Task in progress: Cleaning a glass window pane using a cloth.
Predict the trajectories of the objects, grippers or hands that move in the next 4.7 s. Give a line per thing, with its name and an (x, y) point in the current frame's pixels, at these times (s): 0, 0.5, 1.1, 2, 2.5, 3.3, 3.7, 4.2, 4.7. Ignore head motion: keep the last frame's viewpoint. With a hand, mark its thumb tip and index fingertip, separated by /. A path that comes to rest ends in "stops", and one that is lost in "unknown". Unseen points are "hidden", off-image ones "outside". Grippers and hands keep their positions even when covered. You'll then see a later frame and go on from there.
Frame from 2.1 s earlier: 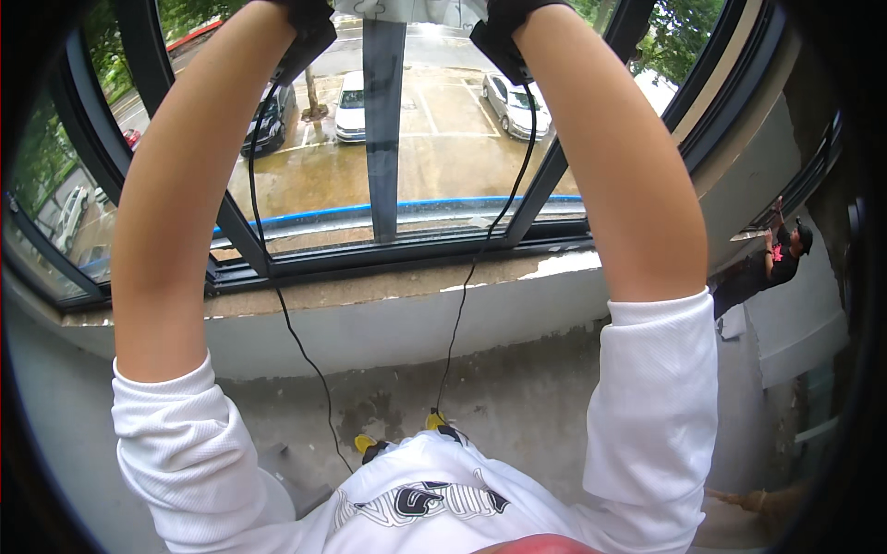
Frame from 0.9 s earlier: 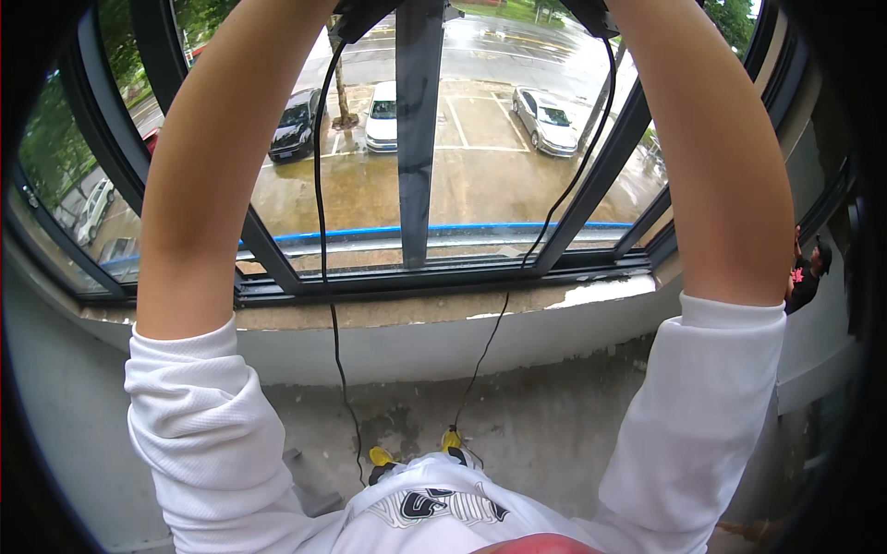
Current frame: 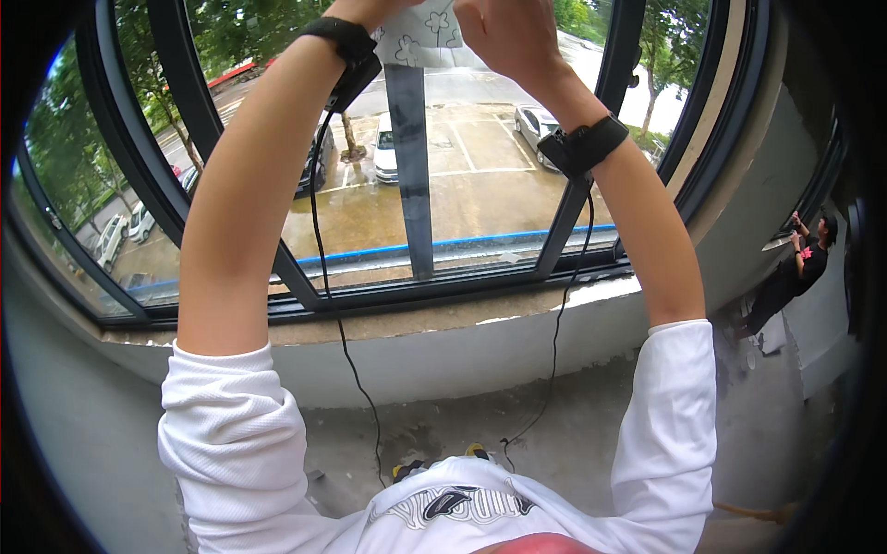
white floral-print cloth: (427, 33) (383, 87) (417, 219) (517, 223) (345, 184) (527, 174) (537, 177) (376, 202) (368, 216)
left hand: outside (392, 56)/(393, 1) (427, 229)/(445, 195) (531, 224)/(562, 203) (357, 177)/(335, 146) (535, 182)/(533, 162) (544, 182)/(547, 162) (374, 197)/(341, 191) (368, 207)/(330, 192)
right hand: outside (360, 101)/(363, 42) (403, 258)/(417, 217) (513, 248)/(537, 218) (345, 235)/(326, 199) (509, 207)/(539, 168) (520, 209)/(551, 173) (364, 252)/(361, 207) (343, 256)/(328, 218)

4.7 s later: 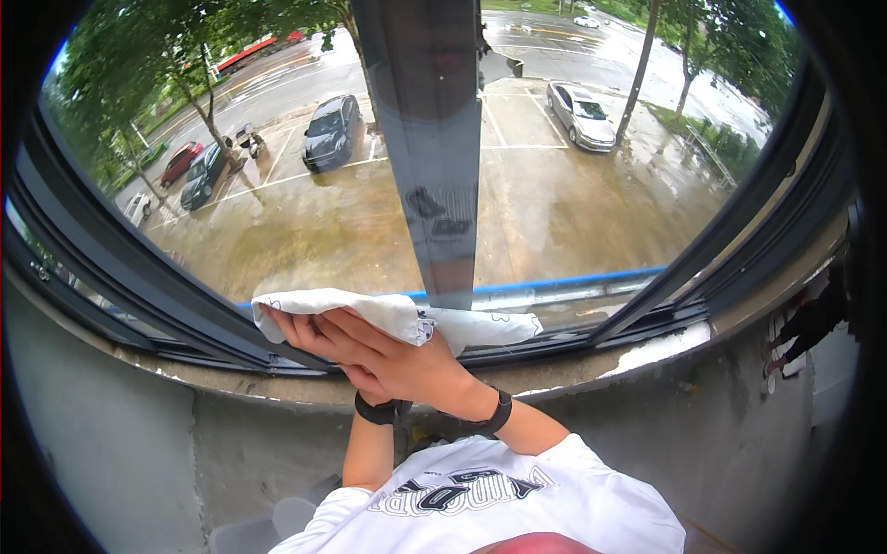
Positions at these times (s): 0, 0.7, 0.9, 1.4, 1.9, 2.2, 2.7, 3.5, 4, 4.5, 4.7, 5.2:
white floral-print cloth: (381, 319) (642, 240) (653, 246) (474, 287) (353, 323) (412, 320) (557, 291) (332, 332) (465, 306) (544, 294) (473, 301) (370, 330)
left hand: (380, 306)/(322, 290) (642, 267)/(666, 225) (649, 277)/(680, 238) (477, 297)/(448, 271) (343, 330)/(285, 312) (417, 320)/(361, 293) unknown
right hand: (351, 364)/(323, 325) (586, 326)/(634, 237) (612, 322)/(658, 241) (424, 361)/(459, 286) (321, 372)/(302, 328) (375, 358)/(336, 324) (516, 345)/(530, 295) (312, 376)/(297, 335) (425, 352)/(424, 303) (496, 346)/(526, 291) (431, 354)/(446, 298) (327, 361)/(288, 331)

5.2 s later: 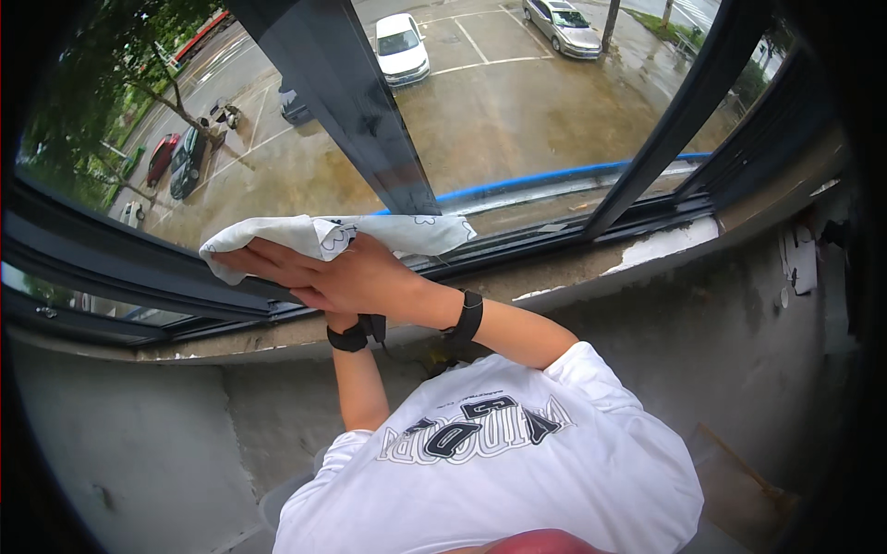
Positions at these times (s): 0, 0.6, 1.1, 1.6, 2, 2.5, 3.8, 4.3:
white floral-print cloth: (326, 241) (543, 126) (556, 152) (353, 250) (499, 174) (576, 186) (453, 309) (442, 304)
dark-framed sliding window pane: (340, 62) (340, 62) (340, 62) (340, 62) (340, 62) (340, 62) (247, 104) (273, 26)
left hand: (343, 199)/(297, 173) (563, 129)/(537, 84) (551, 166)/(561, 128) (379, 234)/(348, 214) (485, 182)/(457, 156) (569, 196)/(578, 168) (446, 324)/(443, 300) (434, 328)/(417, 302)
right hand: (299, 286)/(247, 261) (505, 204)/(529, 127) (509, 223)/(560, 142) (322, 300)/(280, 265) (473, 229)/(487, 164) (539, 227)/(585, 176) (538, 204)/(583, 179) (542, 222)/(579, 187)

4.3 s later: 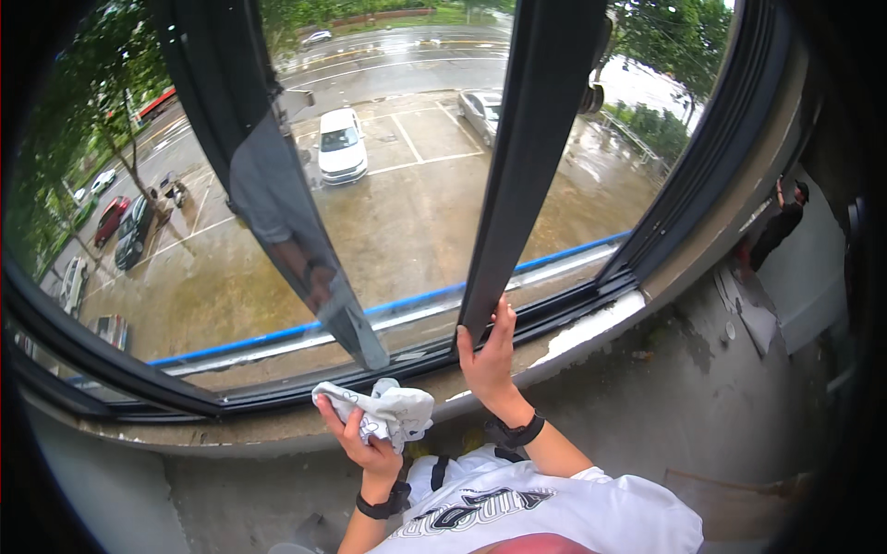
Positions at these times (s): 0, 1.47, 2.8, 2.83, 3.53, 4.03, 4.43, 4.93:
white floral-print cloth: (380, 410) (630, 196) (635, 80) (644, 76) (613, 199) (554, 237) (594, 232) (585, 243)
dark-framed sliding window pane: (243, 159) (316, 120) stops
left hand: (374, 431)/(357, 408) (627, 204)/(627, 168) (636, 88)/(636, 27) (646, 71)/(647, 10) (609, 219)/(643, 179) (549, 246)/(541, 219) (592, 236)/(597, 214) (587, 250)/(594, 225)
right hand: (468, 331)/(501, 297) (623, 273)/(621, 253) (644, 217)/(621, 233) (643, 216)/(620, 233) (667, 226)/(686, 200) (565, 277)/(562, 245) (598, 263)/(597, 234) (581, 275)/(586, 242)

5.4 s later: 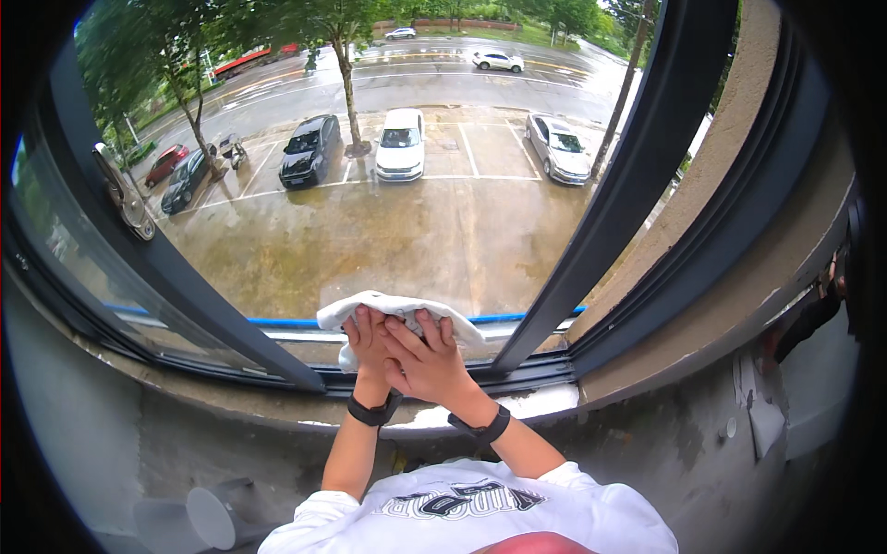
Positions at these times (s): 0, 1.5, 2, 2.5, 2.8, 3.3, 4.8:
white floral-print cloth: (395, 321) (524, 146) (449, 267) (446, 155) (417, 230) (416, 152) (436, 285)
left hand: (411, 325)/(389, 309) (522, 159)/(575, 41) (461, 296)/(471, 244) (480, 179)/(497, 67) (445, 262)/(450, 198) (438, 133)/outside (459, 327)/(465, 268)
right hand: (392, 357)/(382, 325) (439, 202)/(522, 84) (422, 330)/(443, 274) (402, 221)/(449, 105) (402, 312)/(417, 242) (365, 179)/(384, 57) (440, 358)/(439, 302)

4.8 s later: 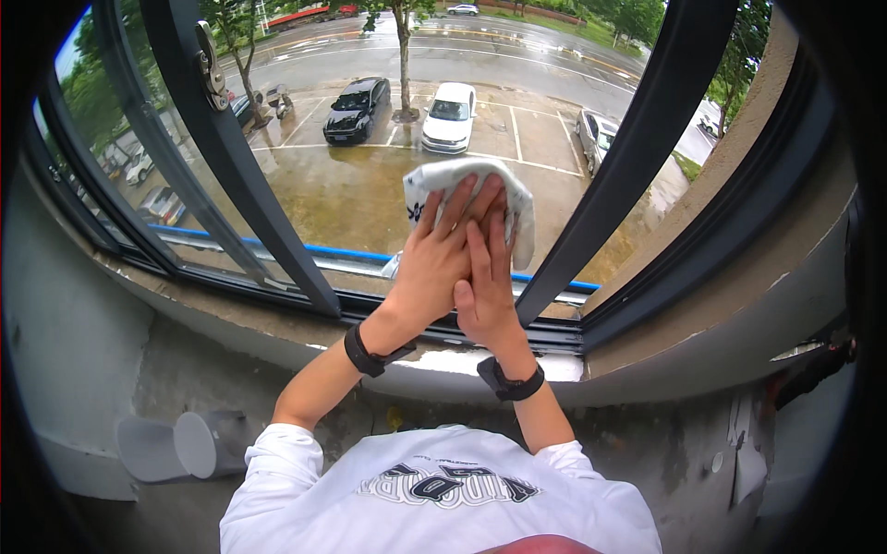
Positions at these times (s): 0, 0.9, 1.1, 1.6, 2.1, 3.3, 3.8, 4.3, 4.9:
white floral-print cloth: (468, 211) (496, 124) (487, 194) (518, 164) (480, 266) (433, 254) (476, 263) (342, 367) (282, 550)
left hand: (483, 257)/(497, 201) (533, 179)/(537, 107) (503, 236)/(505, 184) (540, 212)/(552, 153) (490, 286)/(500, 253) (472, 274)/(436, 231) (498, 281)/(497, 246) (329, 359)/(323, 329) outside/(256, 551)
right hand: (461, 280)/(469, 225) (479, 216)/(488, 148) (477, 262)/(481, 211) (499, 243)/(503, 185) (469, 307)/(470, 270) (447, 310)/(441, 264) (481, 317)/(485, 276) (391, 382)/(371, 346) (292, 447)/(283, 440)

